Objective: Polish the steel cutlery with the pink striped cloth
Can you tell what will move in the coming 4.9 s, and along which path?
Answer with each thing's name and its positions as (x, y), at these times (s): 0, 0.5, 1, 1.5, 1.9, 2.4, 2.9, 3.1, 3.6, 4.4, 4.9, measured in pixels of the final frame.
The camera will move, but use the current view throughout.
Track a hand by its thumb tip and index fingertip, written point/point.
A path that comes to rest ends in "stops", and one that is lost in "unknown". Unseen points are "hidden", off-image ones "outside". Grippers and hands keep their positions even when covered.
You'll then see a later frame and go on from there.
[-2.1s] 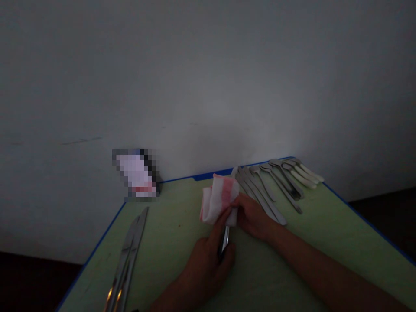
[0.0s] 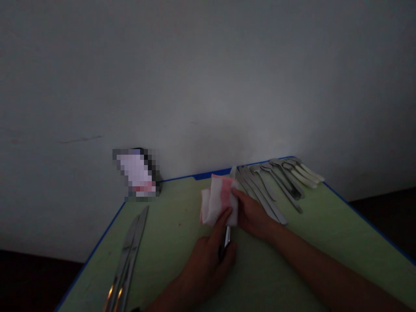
pink striped white cloth: (220, 200) (218, 203) (224, 197) (225, 197) (226, 196) (223, 197) (220, 198) (219, 198) (218, 199) (235, 196) (220, 197)
steel table knife: (229, 220) (227, 221) (231, 222) (234, 221) (235, 214) (232, 216) (231, 215) (228, 213) (229, 215) (242, 219) (231, 200)
left hand: (233, 244)/(227, 210) (232, 244)/(224, 207) (239, 261)/(247, 257) (235, 252)/(246, 246) (230, 236)/(238, 224) (232, 237)/(227, 210) (230, 232)/(221, 207) (227, 227)/(217, 204) (229, 232)/(222, 208) (243, 265)/(251, 252) (231, 236)/(235, 234)

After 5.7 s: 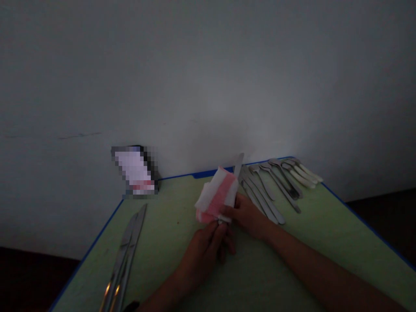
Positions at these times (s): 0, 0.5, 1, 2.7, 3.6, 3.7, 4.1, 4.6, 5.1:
steel table knife: (229, 198) (227, 196) (228, 195) (229, 199) (229, 209) (228, 215) (228, 225) (232, 244) (232, 248)
left hand: (227, 226)/(231, 237) (227, 224)/(230, 240) (225, 222)/(229, 244) (231, 229)/(233, 247) (229, 229)/(234, 239) (228, 227)/(234, 246) (234, 237)/(237, 248) (237, 244)/(236, 261) (236, 260)/(228, 282)
right hand: (221, 208)/(218, 203) (217, 216)/(216, 207) (216, 215)/(217, 210) (226, 198)/(223, 209) (229, 194)/(225, 209) (227, 197)/(225, 213) (229, 193)/(224, 205) (229, 192)/(225, 204) (235, 186)/(228, 199)

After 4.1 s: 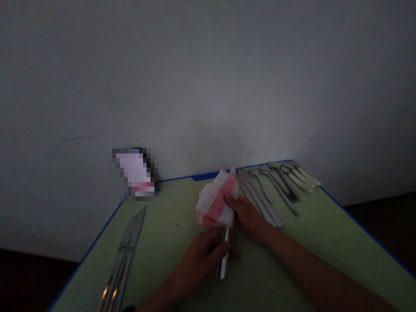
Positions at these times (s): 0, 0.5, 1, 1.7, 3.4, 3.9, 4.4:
pink striped white cloth: (218, 199) (218, 203) (222, 199) (224, 199) (219, 200) (225, 198) (231, 195)
steel table knife: (227, 228) (230, 247) (231, 251) (230, 250) (222, 234) (230, 243) (234, 249)
left hand: (232, 240)/(235, 251) (236, 248)/(234, 265) (234, 264)/(226, 286) (237, 273)/(226, 292) (227, 228)/(227, 252) (235, 248)/(232, 259) (238, 263)/(232, 278)
right hand: (228, 197)/(223, 208) (228, 196)/(224, 207) (234, 190)/(227, 202) (235, 188)/(227, 199) (226, 199)/(223, 205) unknown

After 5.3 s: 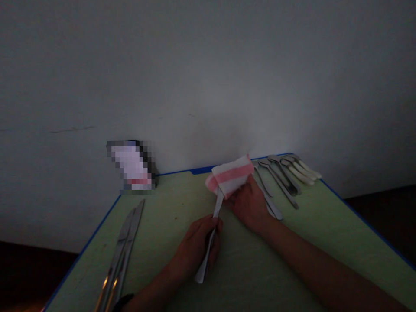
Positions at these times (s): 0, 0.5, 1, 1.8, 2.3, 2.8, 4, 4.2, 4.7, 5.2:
pink striped white cloth: (230, 177) (229, 177) (220, 187) (217, 191) (221, 188) (216, 190) (230, 182) (234, 183) (218, 180) (214, 179)
steel table knife: (215, 219) (218, 222) (216, 223) (217, 221) (218, 218) (217, 221) (225, 217) (227, 223) (214, 221) (207, 221)
left hand: (216, 216)/(222, 233) (218, 219)/(222, 237) (219, 212)/(225, 236) (217, 211)/(223, 230) (217, 209)/(222, 226) (217, 210)/(220, 211) (221, 229)/(225, 239) (227, 245)/(230, 247) (209, 255)/(213, 249) (205, 248)/(206, 248)
right hand: (248, 175)/(235, 176) (247, 174)/(235, 177) (228, 197)/(226, 189) (231, 191)/(228, 181) (232, 184)/(231, 179) (225, 190)/(219, 191) (241, 178)/(236, 194) (242, 176)/(238, 194) (226, 175)/(223, 187) (220, 174)/(213, 186)

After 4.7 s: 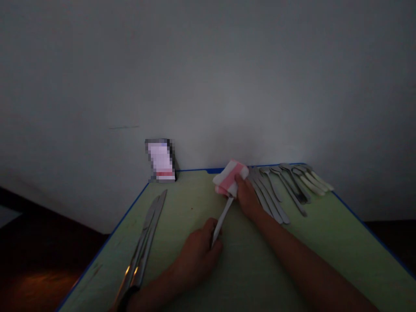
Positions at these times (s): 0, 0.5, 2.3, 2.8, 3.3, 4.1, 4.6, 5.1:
pink striped white cloth: (230, 179) (227, 177) hidden (223, 183) (229, 182) (226, 181) (224, 181) (228, 179)
left hand: (217, 242)/(221, 238) (215, 235)/(215, 235) (216, 221)/(222, 223) (219, 225)/(223, 226) (214, 240)/(217, 224) (219, 237)/(221, 231) (217, 222)/(223, 220) (219, 226)/(225, 238)
right hand: (238, 175)/(234, 186) (232, 174)/(225, 184) unknown

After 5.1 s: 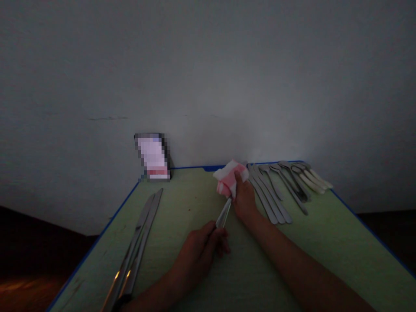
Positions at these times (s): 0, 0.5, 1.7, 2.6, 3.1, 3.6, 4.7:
pink striped white cloth: (230, 179) (210, 194) (217, 187) (214, 189) (212, 191) (215, 195) (249, 170)
steel table knife: (224, 214) (223, 190) (220, 205) (229, 211) (219, 205) (226, 199) (227, 217)
left hand: (222, 229)/(228, 241) (215, 218)/(215, 238) (221, 220)/(216, 243) (222, 234)/(221, 248) (218, 220)/(218, 235) (211, 218)/(213, 237) (222, 243)/(216, 254)
right hand: (237, 172)/(234, 186) (217, 189)/(215, 197) (226, 180)/(221, 193) unknown

